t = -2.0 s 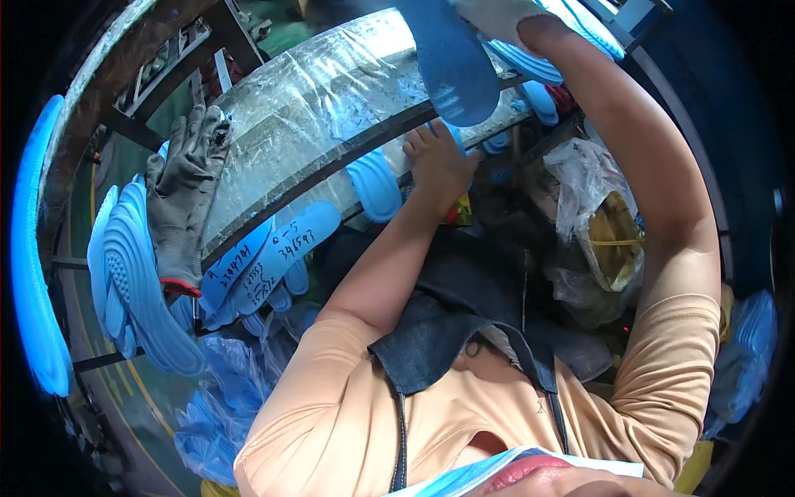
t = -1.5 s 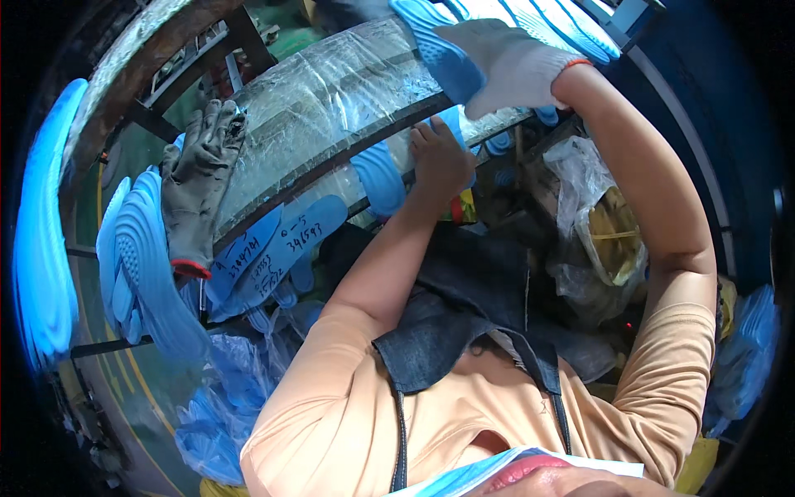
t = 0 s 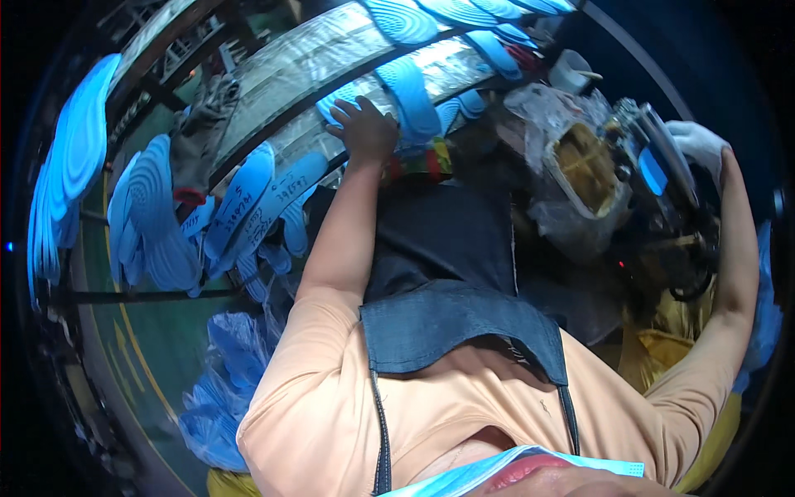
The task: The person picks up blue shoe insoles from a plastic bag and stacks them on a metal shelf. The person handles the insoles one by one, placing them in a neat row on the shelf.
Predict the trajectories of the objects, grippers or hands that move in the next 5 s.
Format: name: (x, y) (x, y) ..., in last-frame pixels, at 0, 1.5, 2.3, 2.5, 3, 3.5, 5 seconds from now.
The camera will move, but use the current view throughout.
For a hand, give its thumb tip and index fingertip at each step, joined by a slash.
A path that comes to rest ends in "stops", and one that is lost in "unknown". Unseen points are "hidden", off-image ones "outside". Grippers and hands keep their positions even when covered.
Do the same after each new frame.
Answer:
blue shoe insole: (652, 170) hidden hidden hidden outside outside hidden
blue shoe insole: (345, 109) (345, 118) (632, 198) (631, 177) (669, 107) outside hidden
blue shoe insole: (409, 96) (409, 96) (409, 96) (409, 96) (415, 85) (417, 96) (514, 113)
left hand: (390, 118)/(356, 101) (359, 113)/(345, 102) (609, 173)/(617, 194) (548, 158)/(540, 150) (436, 102)/(399, 80) (438, 111)/(400, 86) (478, 112)/(505, 93)
right hand: (663, 138)/(652, 136) (456, 33)/(442, 5) (688, 130)/(685, 118) (674, 141)/(666, 136) (683, 110)/(674, 103) unknown

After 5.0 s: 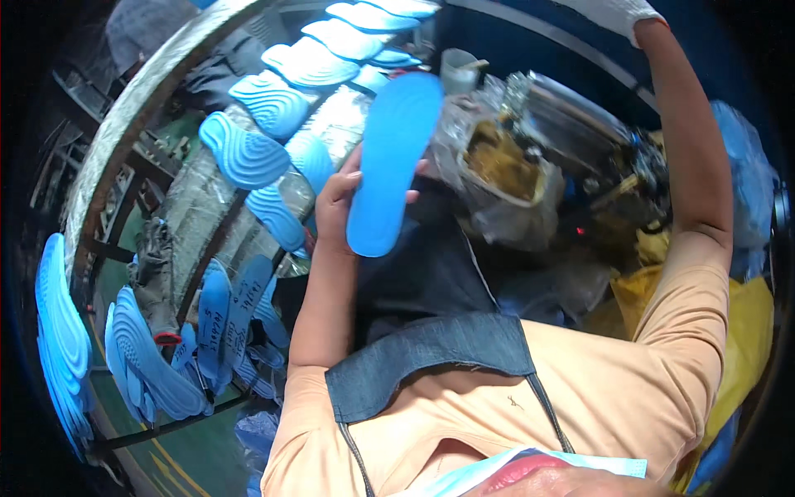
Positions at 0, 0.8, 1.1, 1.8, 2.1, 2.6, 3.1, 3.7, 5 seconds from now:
blue shoe insole: (394, 162) (537, 137) (565, 94) outside outside outside hidden hidden hidden
blue shoe insole: (276, 216) (276, 216) (265, 204) (269, 202) (271, 201) (275, 199) (543, 219) (569, 138) outside
blue shoe insole: (312, 162) (312, 162) (312, 162) (312, 162) (312, 162) (312, 162) (312, 162) (312, 162) (316, 183)
left hand: (363, 175)/(388, 137) (374, 178)/(352, 168) (295, 198)/(264, 197) (303, 200)/(295, 206) (305, 198)/(295, 194) (291, 200)/(277, 198) (477, 201)/(517, 175) (413, 176)/(402, 168) (350, 178)/(321, 161)
right hand: outside (576, 98)/(558, 93) (579, 83)/(568, 77) outside outside outside (606, 36)/(599, 13) (572, 87)/(564, 86) outside

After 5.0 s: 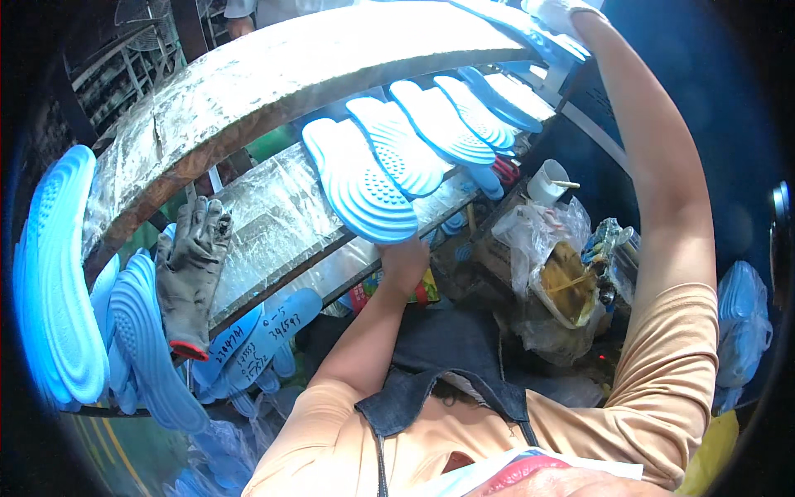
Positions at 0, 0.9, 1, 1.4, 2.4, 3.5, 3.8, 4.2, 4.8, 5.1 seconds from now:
blue shoe insole: (404, 246) (604, 341) (616, 350) (621, 317) (615, 108) hidden hidden hidden hidden hidden
left hand: (418, 245)/(394, 215) (515, 309)/(544, 267) (531, 319)/(560, 278) (570, 291)/(579, 302) (485, 292)/(489, 290) (472, 289)/(474, 287) (480, 427)/(494, 429) unknown
right hand: (528, 19)/(530, 19) (674, 210)/(675, 163) (676, 215)/(677, 169) (658, 231)/(653, 216) (649, 101)/(637, 95) (539, 100)/(530, 54) (629, 384)/(646, 336) (569, 465)/(577, 453) (489, 493)/(499, 488) (507, 494)/(520, 491)

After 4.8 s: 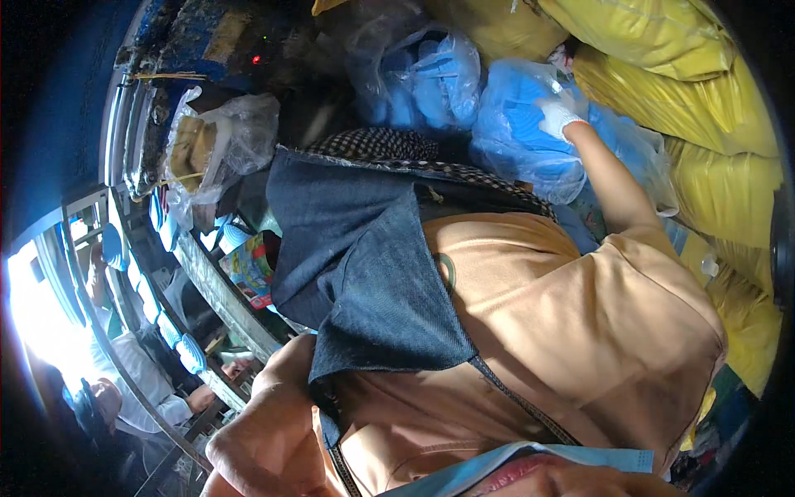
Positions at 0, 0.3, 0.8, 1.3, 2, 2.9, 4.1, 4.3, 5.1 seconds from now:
stack of blue insoles: (527, 122) (527, 122) (533, 104) (532, 104) (529, 100) (272, 144) (259, 149) (257, 142) (244, 130)
left hand: outside outside outside outside (286, 452)/(254, 456) (249, 150)/(229, 137) (280, 140)/(205, 164) (280, 146)/(202, 165) (284, 164)/(189, 178)
right hand: (546, 125)/(545, 106) (553, 101)/(555, 80) (540, 97)/(539, 69) (535, 97)/(531, 66) (543, 110)/(522, 70) (335, 59)/(301, 84) (315, 102)/(297, 87) (320, 107)/(303, 85) (333, 115)/(305, 95)

